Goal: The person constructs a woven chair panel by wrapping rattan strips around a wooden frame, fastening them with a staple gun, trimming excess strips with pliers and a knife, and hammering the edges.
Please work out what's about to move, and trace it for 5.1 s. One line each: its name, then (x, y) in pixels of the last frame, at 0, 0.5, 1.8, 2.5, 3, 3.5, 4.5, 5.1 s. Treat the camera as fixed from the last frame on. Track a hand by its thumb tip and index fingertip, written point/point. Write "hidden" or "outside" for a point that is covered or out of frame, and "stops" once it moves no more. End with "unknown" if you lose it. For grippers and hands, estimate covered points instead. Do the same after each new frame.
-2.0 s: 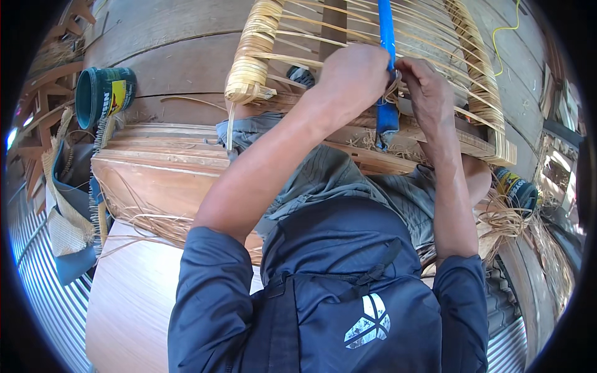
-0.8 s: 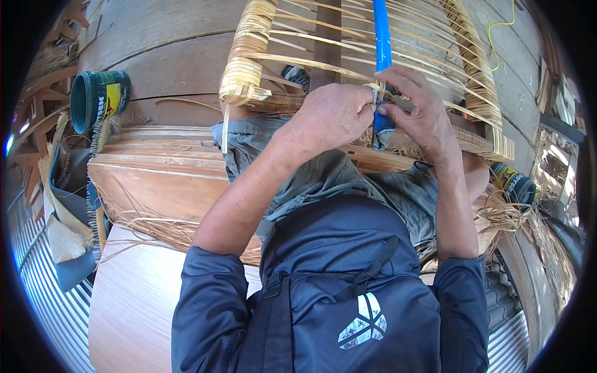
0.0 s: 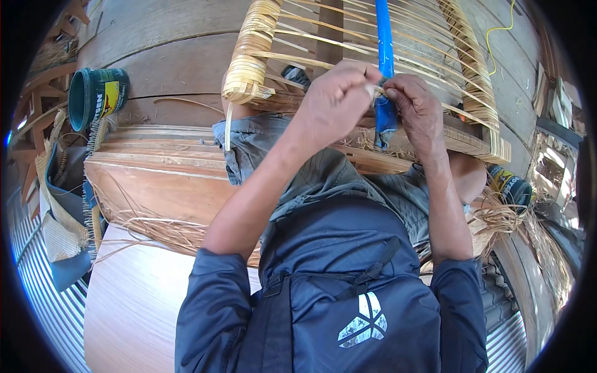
short rattan tie: (379, 90) (378, 90) (378, 92) (395, 91) (393, 102) (398, 103) (390, 89) (411, 96)
left hand: (366, 93)/(372, 93) (366, 75)/(360, 90) (337, 164)/(335, 165) (387, 127)/(394, 94) (383, 129)/(391, 87) (384, 127)/(388, 75) (388, 127)/(376, 74) (391, 108)/(379, 83)
right hand: (388, 92)/(386, 85) (389, 95)/(392, 85) (430, 131)/(435, 120) (407, 87)/(402, 80) (396, 109)/(392, 102) (395, 102)/(393, 94) (389, 97)/(386, 88) (409, 108)/(421, 103)

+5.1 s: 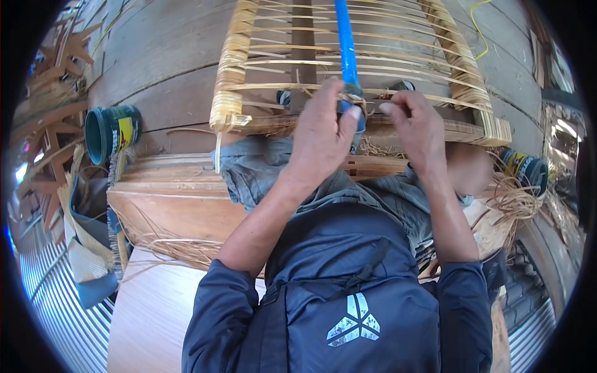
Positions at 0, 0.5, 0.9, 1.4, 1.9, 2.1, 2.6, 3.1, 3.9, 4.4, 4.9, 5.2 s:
wooden chair panel wrapped with rattan: (343, 48) (343, 48) (343, 48) (350, 13) outside outside outside outside outside outside outside outside
blue plastic pipe: (346, 37) (346, 37) (346, 37) (343, 3) outside outside outside outside outside outside outside outside
short rattan tie: (353, 98) (378, 105) (363, 86) (394, 73) (394, 73) (394, 73) hidden hidden hidden hidden hidden hidden
left hand: (359, 112)/(344, 91) (358, 101)/(345, 112) (344, 85)/(331, 100) (235, 39)/(239, 53) outside outside outside (197, 19)/outside (114, 74)/(107, 49) (111, 82)/(100, 57) (143, 59)/(110, 63) (271, 127)/(275, 127)
right hand: (382, 108)/(395, 101) (357, 115)/(377, 109) (360, 110)/(368, 108) (476, 84)/(485, 92) (412, 98)/(408, 118) (386, 101)/(384, 109) (517, 64)/(504, 55) (538, 57)/(525, 47) (531, 32)/(503, 2) (474, 18)/outside unknown

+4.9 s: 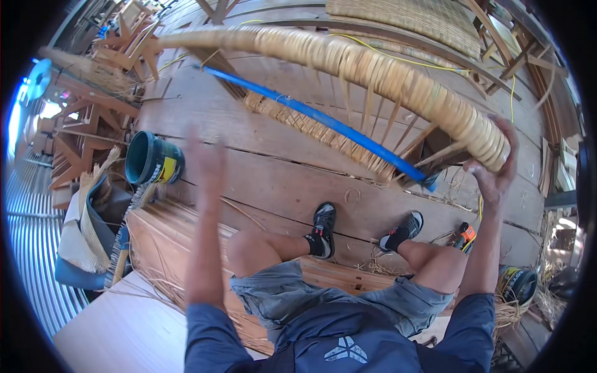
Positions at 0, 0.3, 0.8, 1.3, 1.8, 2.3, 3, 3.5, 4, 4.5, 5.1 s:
wooden chair panel wrapped with rattan: (340, 103) (325, 116) (333, 136) (328, 153) (324, 162) (320, 159) stops
blue plastic pipe: (322, 117) (298, 117) (335, 127) (329, 156) (326, 168) stops
black rubber strap: (431, 179) (431, 179) (431, 179) (431, 179) (431, 179) (332, 252) (340, 256) (335, 248) (331, 250) (332, 254) (332, 245)
left hand: (222, 141)/(191, 125) (303, 236)/(304, 235) (291, 270)/(273, 257) (272, 271)/(257, 257) (317, 244)/(313, 241) (323, 238)/(317, 246) (322, 230)/(320, 247) (327, 227)/(318, 235) (316, 234)/(308, 239) (324, 227)/(320, 234) (323, 217)/(333, 227)
right hand: (464, 172)/(499, 117) (444, 122)/(476, 85) (465, 139)/(463, 139) (448, 199)/(442, 195) (435, 251)/(443, 244) (346, 249)/(345, 243) (363, 259)/(364, 260) (372, 213)/(367, 231) (342, 235)/(347, 243) (354, 238)/(361, 250) (354, 237)/(357, 245)

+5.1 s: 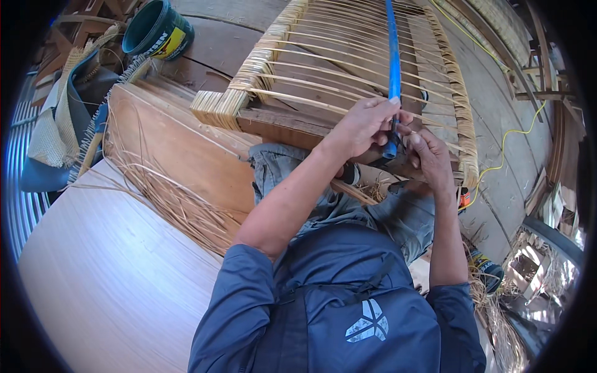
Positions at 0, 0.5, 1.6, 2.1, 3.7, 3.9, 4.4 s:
black rubber strap: (396, 132) (401, 138) (396, 92) (396, 111) (396, 128) stops
left hand: (396, 98)/(399, 115) (414, 104)/(403, 115) (403, 102)/(394, 117) (391, 94)/(397, 100) (392, 134)/(388, 125) (390, 130)/(385, 126) (389, 127)/(382, 123)
right hand: (412, 136)/(409, 147) (418, 128)/(419, 148) (414, 123)/(408, 115) (393, 119)/(389, 121) (404, 124)/(400, 128) (401, 123)/(397, 129) (398, 123)/(395, 126)

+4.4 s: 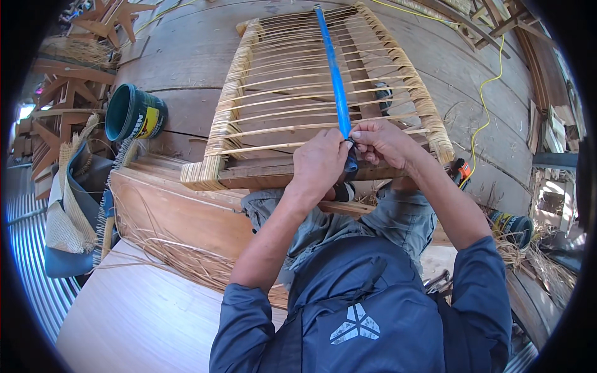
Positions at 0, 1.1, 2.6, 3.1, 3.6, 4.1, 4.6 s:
wooden chair panel wrapped with rattan: (322, 76) (322, 76) (322, 76) (329, 88) (330, 91) (324, 79) (325, 76)
blue plastic pipe: (335, 73) (335, 73) (335, 73) (340, 76) (341, 78) (344, 67) (347, 60)
black rubber strap: (351, 145) (345, 147) (386, 141) stops
left hand: (345, 143)/(338, 142) (337, 158)/(326, 156) (198, 185)/(193, 181) (186, 173)/(180, 170) (414, 184)/(419, 158) (425, 147)/(417, 123) (424, 133)/(413, 109)
right hand: (353, 135)/(351, 139) (360, 130)/(354, 135) (464, 158)/(455, 154) (473, 173)/(466, 169) (440, 194)/(436, 193) (456, 186)/(446, 183) (459, 199)/(448, 194)

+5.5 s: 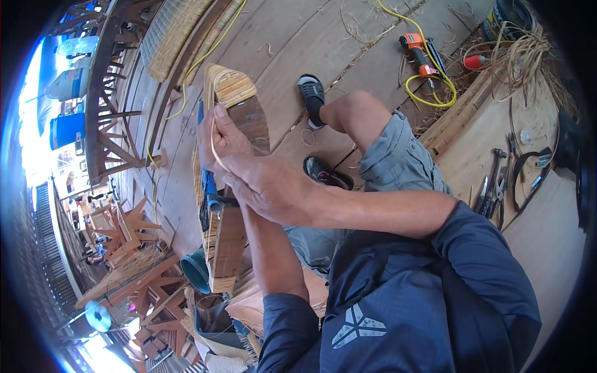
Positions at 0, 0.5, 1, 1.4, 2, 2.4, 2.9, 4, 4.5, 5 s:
wooden chair panel wrapped with rattan: (219, 168) (219, 174) (219, 166) (218, 141) (215, 132) (209, 140) (207, 169) (211, 164) stops
blue plastic pipe: (205, 159) (202, 161) (202, 169) (199, 159) (194, 143) (191, 132) (190, 162) (196, 161) stops
orange pneumatic staple gun: (420, 56) (420, 56) (420, 56) (420, 56) (428, 57) (399, 42) (353, 29) (298, 90) (291, 90) (288, 86)
left hand: (219, 111)/(223, 112) (214, 110)/(225, 120) (207, 113)/(215, 124) (195, 130)/(205, 135) (198, 190)/(193, 195) (207, 178)/(203, 177) (197, 118)/(205, 127) (198, 113)/(206, 125) stops
right hand: (231, 181)/(228, 170) (273, 192)/(269, 181) (397, 96)/(392, 95) (428, 81)/(428, 83) (421, 66)/(430, 63) (401, 48)/(404, 49) (362, 66)/(357, 61) (312, 113)/(261, 83) (300, 100)/(239, 87) (290, 102)/(233, 79)

